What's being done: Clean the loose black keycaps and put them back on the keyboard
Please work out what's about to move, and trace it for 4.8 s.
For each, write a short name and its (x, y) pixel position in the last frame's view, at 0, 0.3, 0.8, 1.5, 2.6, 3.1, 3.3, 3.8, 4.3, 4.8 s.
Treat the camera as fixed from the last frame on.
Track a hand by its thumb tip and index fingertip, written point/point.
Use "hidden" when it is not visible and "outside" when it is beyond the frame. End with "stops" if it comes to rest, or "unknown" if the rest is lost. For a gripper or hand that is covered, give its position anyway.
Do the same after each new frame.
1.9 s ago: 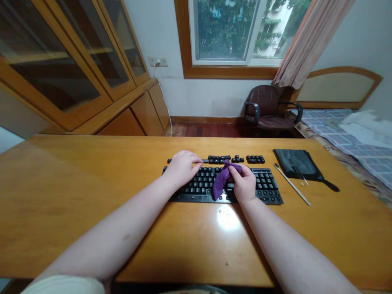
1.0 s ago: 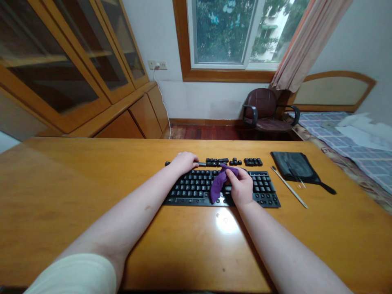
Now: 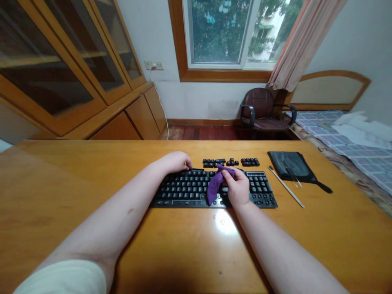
purple cleaning cloth: (216, 183) (215, 182) (216, 182) (216, 183) (216, 183) (216, 182) (215, 183) (215, 183) (217, 180) (206, 188)
small black keycap: (205, 161) (205, 161) (205, 161) (205, 161) (205, 161) (205, 160) (205, 160) (205, 159) (206, 154) (203, 175)
left hand: (188, 169)/(191, 169) (189, 170)/(191, 168) (190, 169)/(192, 170) (188, 163)/(191, 164) (190, 167)/(192, 164) (204, 166)/(208, 166) (205, 167)/(207, 166) (205, 160)/(206, 158) (205, 158)/(206, 154) (203, 183)/(203, 174)
right hand: (224, 171)/(222, 172) (224, 171)/(223, 173) (224, 171)/(223, 172) (224, 171)/(223, 173) (224, 171)/(223, 173) (224, 170)/(223, 173) (224, 170)/(223, 173) (224, 170)/(223, 173) (226, 170)/(224, 169) (207, 185)/(205, 183)

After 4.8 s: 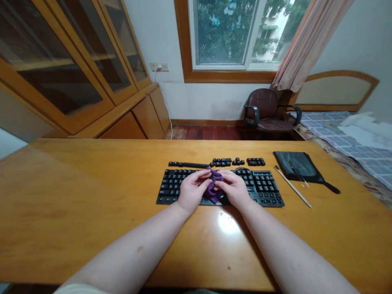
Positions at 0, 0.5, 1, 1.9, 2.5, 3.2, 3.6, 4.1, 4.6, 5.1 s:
purple cleaning cloth: (214, 185) (215, 188) (215, 188) (215, 188) (214, 189) (214, 188) (219, 188) (217, 188) (238, 173) (245, 185)
small black keycap: (211, 173) (214, 177) (215, 177) (212, 175) (214, 178) (214, 179) (214, 179) (214, 178) (215, 178) (212, 184)
left hand: (211, 180)/(211, 172) (212, 180)/(212, 173) (212, 180)/(214, 175) (211, 180)/(211, 173) (212, 180)/(213, 177) (210, 181)/(215, 179) (215, 183)/(214, 178) (215, 183)/(213, 175) (214, 182)/(213, 175) (212, 188)/(214, 184)
right hand: (215, 182)/(213, 181) (216, 182)/(215, 178) (219, 178)/(218, 178) (217, 181)/(215, 178) (219, 178)/(216, 181) (216, 180)/(217, 181) (220, 177)/(217, 176) (220, 177)/(218, 177) (248, 165)/(245, 162) (255, 175)/(253, 174)

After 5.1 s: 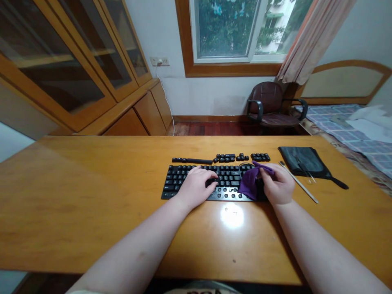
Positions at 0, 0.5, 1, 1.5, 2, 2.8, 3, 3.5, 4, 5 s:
small black keycap: (216, 180) (213, 187) (213, 187) (213, 187) (213, 188) hidden hidden hidden hidden (214, 188)
left hand: (216, 183)/(218, 179) (214, 191)/(214, 189) (214, 191)/(214, 190) (215, 192)/(215, 190) (214, 191)/(215, 190) (217, 194)/(217, 191) (217, 192)/(217, 192) (217, 193)/(219, 189) (216, 194)/(218, 190) (214, 192)/(217, 186)

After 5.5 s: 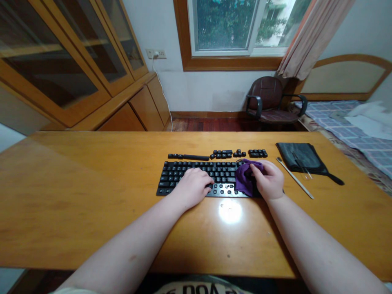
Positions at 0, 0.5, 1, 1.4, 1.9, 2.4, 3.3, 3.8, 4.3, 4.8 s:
purple cleaning cloth: (245, 177) (245, 177) (245, 177) (245, 178) (245, 177) (245, 177) (246, 177) (246, 176) (245, 176) (231, 182)
small black keycap: (215, 152) (215, 152) (215, 152) (215, 152) (215, 152) (215, 152) (215, 151) (215, 150) (226, 154) (224, 181)
left hand: (211, 189)/(213, 185) (211, 187)/(213, 184) (211, 185)/(213, 182) (212, 188)/(214, 185) (212, 198)/(210, 189) (208, 183)/(208, 183) (216, 150)/(215, 149) (215, 151)/(216, 150) (225, 157)/(225, 151) (230, 189)/(225, 183)
right hand: (252, 166)/(250, 164) (252, 166)/(250, 165) (252, 166)/(250, 165) (252, 166)/(250, 164) (252, 166)/(250, 164) (252, 166)/(250, 165) (251, 167)/(249, 165) (251, 167)/(249, 166) (251, 167)/(246, 168) (231, 186)/(228, 189)

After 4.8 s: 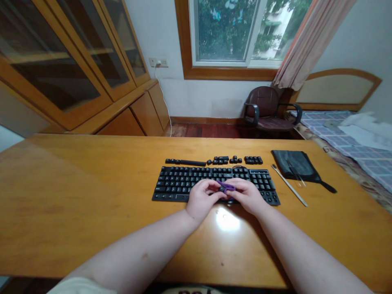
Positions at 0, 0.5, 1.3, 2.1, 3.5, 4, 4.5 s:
purple cleaning cloth: (227, 189) (229, 191) (229, 192) (227, 193) (227, 195) (231, 191) (235, 182)
left hand: (226, 195)/(220, 189) (224, 192)/(223, 188) (225, 194)/(224, 186) (220, 187)/(223, 180) (221, 191)/(222, 188) (223, 190)/(223, 180) (215, 191)/(216, 186)
right hand: (226, 192)/(224, 195) (226, 191)/(226, 190) (227, 189)/(229, 190) (229, 189)/(226, 188) (227, 188)/(226, 191) (235, 180)/(234, 181) (248, 171)/(248, 169)

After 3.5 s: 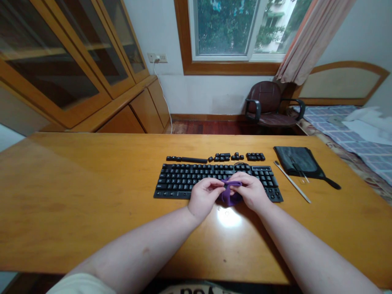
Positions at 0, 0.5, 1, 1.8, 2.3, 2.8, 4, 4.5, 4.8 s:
purple cleaning cloth: (229, 192) (233, 188) (237, 179) (235, 180) stops
small black keycap: hidden (223, 181) (216, 184) (213, 187) hidden hidden hidden (211, 187) (211, 187)
left hand: (223, 188)/(223, 185) (225, 188)/(224, 178) (217, 188)/(218, 183) (215, 192)/(215, 186) (215, 191)/(216, 189) (213, 189)/(216, 187) (212, 189)/(213, 193) (211, 187)/(210, 186) (212, 188)/(213, 189)
right hand: (229, 186)/(228, 188) (237, 178)/(235, 178) (250, 168)/(249, 166) (248, 169)/(246, 170) stops

